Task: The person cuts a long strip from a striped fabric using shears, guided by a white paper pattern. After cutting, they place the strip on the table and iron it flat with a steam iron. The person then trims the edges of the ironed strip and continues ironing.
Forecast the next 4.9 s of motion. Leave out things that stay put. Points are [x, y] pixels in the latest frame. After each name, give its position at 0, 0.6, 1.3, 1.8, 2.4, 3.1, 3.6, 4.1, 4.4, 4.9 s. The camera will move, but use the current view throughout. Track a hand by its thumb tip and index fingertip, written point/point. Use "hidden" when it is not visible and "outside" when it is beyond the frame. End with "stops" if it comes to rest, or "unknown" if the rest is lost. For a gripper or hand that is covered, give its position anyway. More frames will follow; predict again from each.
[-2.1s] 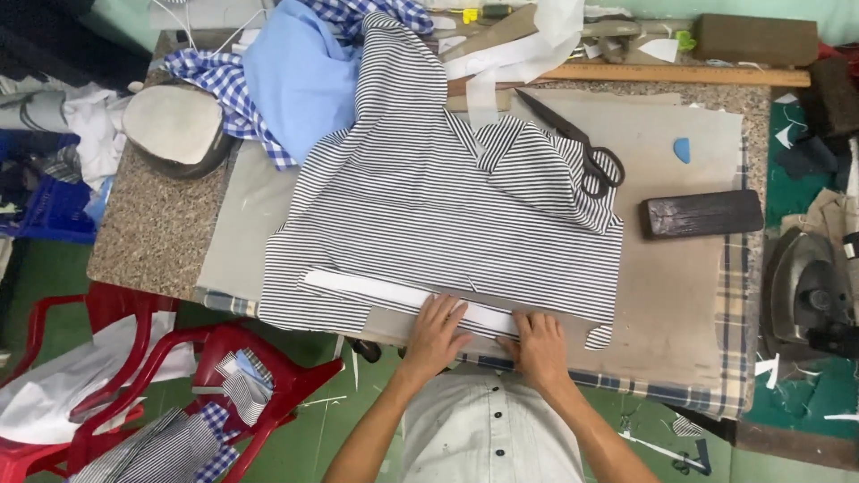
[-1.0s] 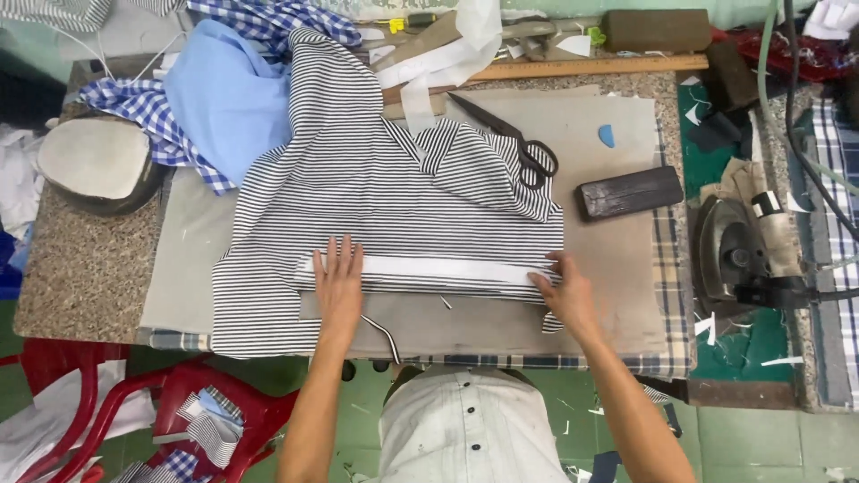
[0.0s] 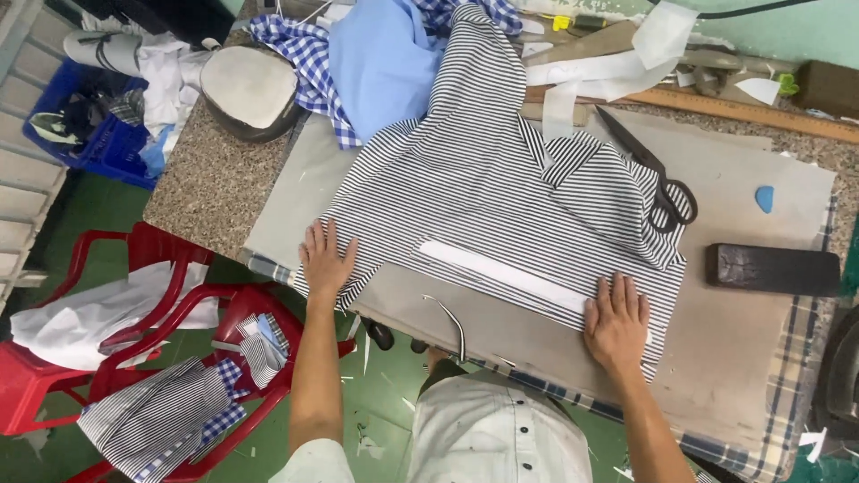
black tailor's shears: [655, 169] [655, 169] [655, 169] [655, 169] [655, 169] [663, 175] [706, 363] [651, 477] outside [766, 407]
left hand: [355, 238]/[332, 223] [494, 299]/[485, 266] [493, 291]/[485, 260] [495, 292]/[483, 261] [492, 292]/[482, 263] [533, 336]/[515, 305] [522, 316]/[504, 277] [518, 316]/[501, 280] [518, 317]/[501, 280] [481, 341]/[449, 325]
right hand: [590, 302]/[600, 280] [584, 321]/[601, 299] [566, 330]/[583, 308] [568, 332]/[586, 308] [578, 328]/[594, 304] [677, 218]/[679, 176] [687, 414]/[686, 380] outside outside [776, 456]/[757, 442]

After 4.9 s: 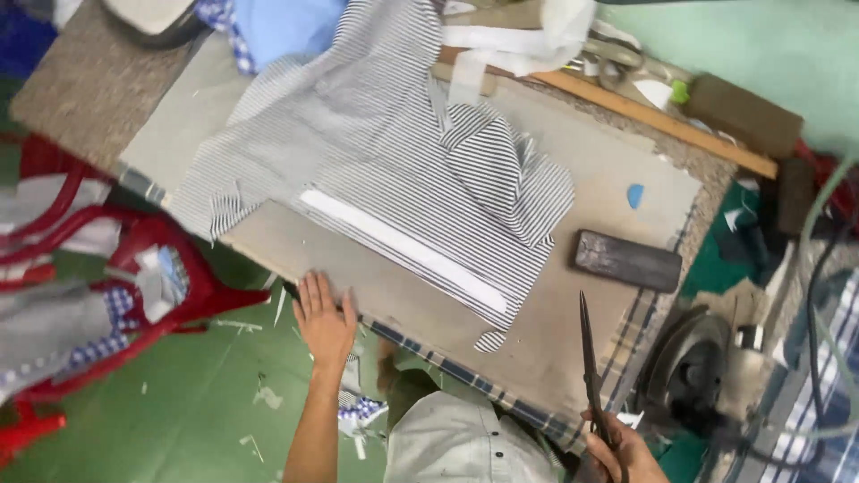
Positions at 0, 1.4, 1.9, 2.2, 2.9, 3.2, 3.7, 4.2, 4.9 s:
black tailor's shears: [593, 386] [574, 317] [569, 313] [569, 309] [536, 294] [514, 281] [497, 273] [456, 251] [437, 236]
left hand: [347, 294]/[318, 274] [523, 339]/[484, 309] [521, 338]/[484, 307] [507, 327]/[466, 297] [491, 315]/[452, 288] [460, 292]/[418, 266] [455, 291]/[416, 266] [420, 268]/[381, 245] [386, 250]/[346, 228]
right hand: [592, 429]/[583, 418] [615, 347]/[594, 350] [604, 342]/[597, 331] [607, 333]/[596, 341] [566, 321]/[571, 330] [546, 306]/[543, 313] [527, 302]/[541, 311] [485, 276]/[491, 290] [464, 262]/[471, 274]

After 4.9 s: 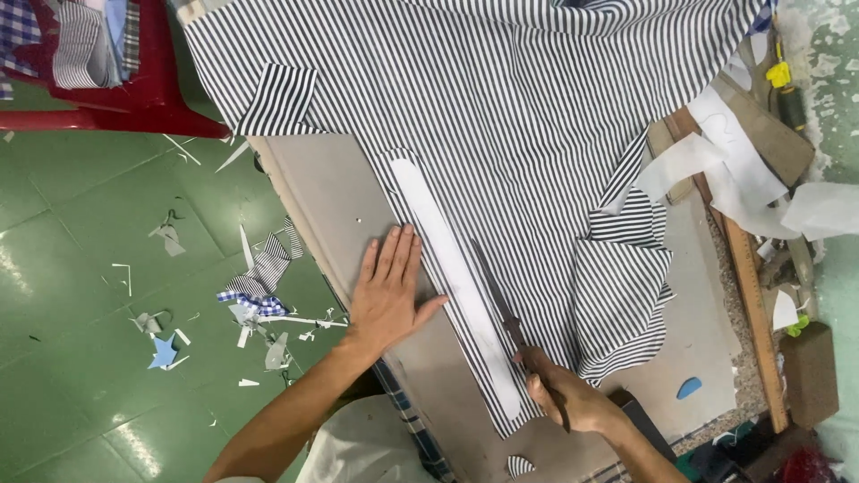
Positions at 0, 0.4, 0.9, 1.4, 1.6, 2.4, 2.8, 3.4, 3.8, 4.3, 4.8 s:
black tailor's shears: [513, 326] [503, 309] [485, 272] [484, 261] [471, 233] [477, 316] [469, 336] [263, 229] [283, 156] [286, 148] [298, 143]
left hand: [448, 299]/[417, 236] [447, 296]/[418, 236] [446, 291]/[413, 231] [445, 292]/[414, 230] [446, 291]/[414, 234] [440, 295]/[409, 238] [438, 260]/[434, 202] [352, 73]/[384, 54] [344, 71]/[374, 57] stops
right hand: [524, 380]/[511, 374] [513, 362]/[505, 360] [498, 323]/[484, 319] [495, 315]/[486, 315] [485, 274]/[473, 287] [482, 371]/[462, 360] [466, 386]/[442, 377] [216, 269]/[189, 279] [222, 160]/[213, 153] [232, 148]/[207, 151] [251, 150]/[224, 147]

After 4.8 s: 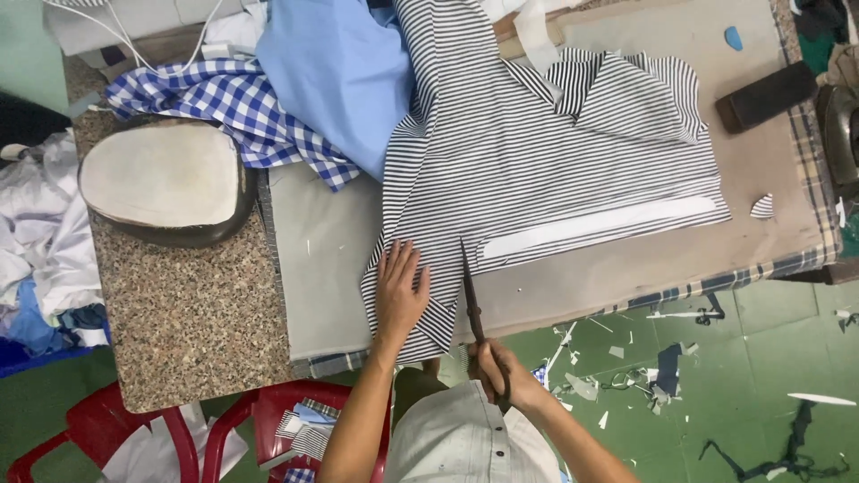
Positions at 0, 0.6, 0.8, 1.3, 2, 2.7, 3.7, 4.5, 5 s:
large black-and-white striped fabric: [510, 168] [513, 134] [519, 151] stops
black tailor's shears: [474, 314] [616, 246] [654, 217] [738, 212] [696, 246] [724, 266] [750, 250] [699, 260] [698, 266]
white pattern strip with striped edges: [600, 223] [600, 223] [611, 222] [603, 219] [499, 120] stops
plain striped fabric strip: hidden [594, 244] [594, 244] [594, 244] [582, 234] [566, 244] [607, 257] [557, 262] [553, 267]
left hand: [428, 270]/[419, 250] [430, 236]/[412, 218] [548, 240]/[539, 236] [563, 225]/[552, 224] [484, 263]/[468, 271] [577, 232]/[569, 229] [566, 265]/[561, 266] [503, 272]/[498, 281] [497, 283]/[488, 293]
right hand: [480, 342]/[465, 360] [641, 280]/[613, 289] [673, 254]/[643, 262] [751, 255]/[696, 263] [702, 286]/[663, 288] [723, 309]/[680, 306] [748, 289]/[704, 290] [711, 299]/[676, 301] [713, 308]/[675, 310]

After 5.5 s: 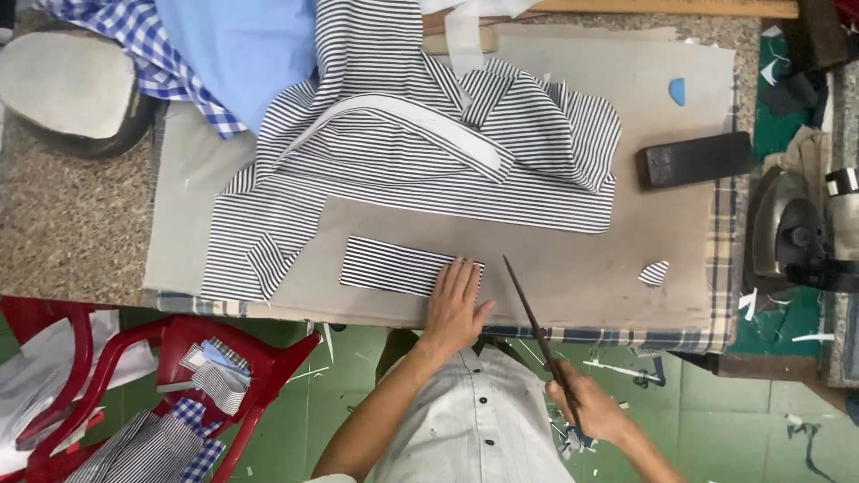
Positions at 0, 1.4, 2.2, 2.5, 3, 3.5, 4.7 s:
large black-and-white striped fabric: [396, 148] [396, 148] [396, 148] [396, 148] [374, 125] [217, 194] outside
black tailor's shears: [541, 338] [598, 253] [600, 94] stops
white pattern strip with striped edges: [400, 109] [400, 109] [400, 109] [387, 107] [624, 229] [613, 236] [613, 236]
left hand: [495, 302]/[478, 265] [491, 300]/[480, 269] [490, 304]/[462, 266] [488, 300]/[463, 266] [408, 173]/[390, 167] [114, 276]/[138, 209] outside
right hand: [548, 387]/[541, 380] [578, 308]/[593, 299] [498, 139]/[489, 116] [469, 139]/[468, 110] [624, 290]/[642, 269] [475, 262]/[487, 214] [387, 288]/[411, 235]

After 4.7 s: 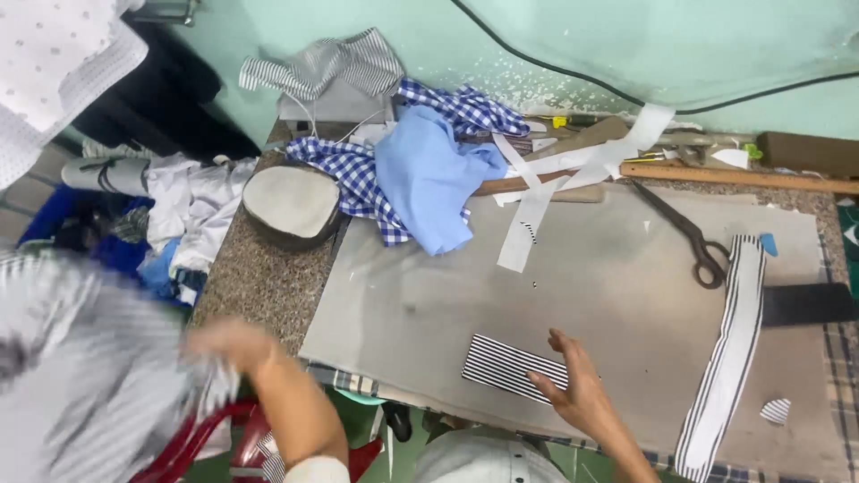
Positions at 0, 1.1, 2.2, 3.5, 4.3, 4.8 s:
white pattern strip with striped edges: [732, 356] [711, 355] [241, 471] [467, 452] [525, 354] [528, 356]
plain striped fabric strip: [514, 369] [541, 395] hidden hidden hidden hidden
small striped fabric scrap: [776, 411] [776, 411] [776, 411] [776, 411] [780, 451] [798, 451]
left hand: [261, 139]/[219, 122] [520, 393]/[511, 388] outside [437, 449]/[440, 429] [523, 377]/[507, 352] [590, 422]/[614, 400]
right hand: [532, 376]/[552, 333] [703, 359]/[719, 361] outside/[254, 475] [522, 459]/[515, 444] [782, 435]/[790, 423] outside

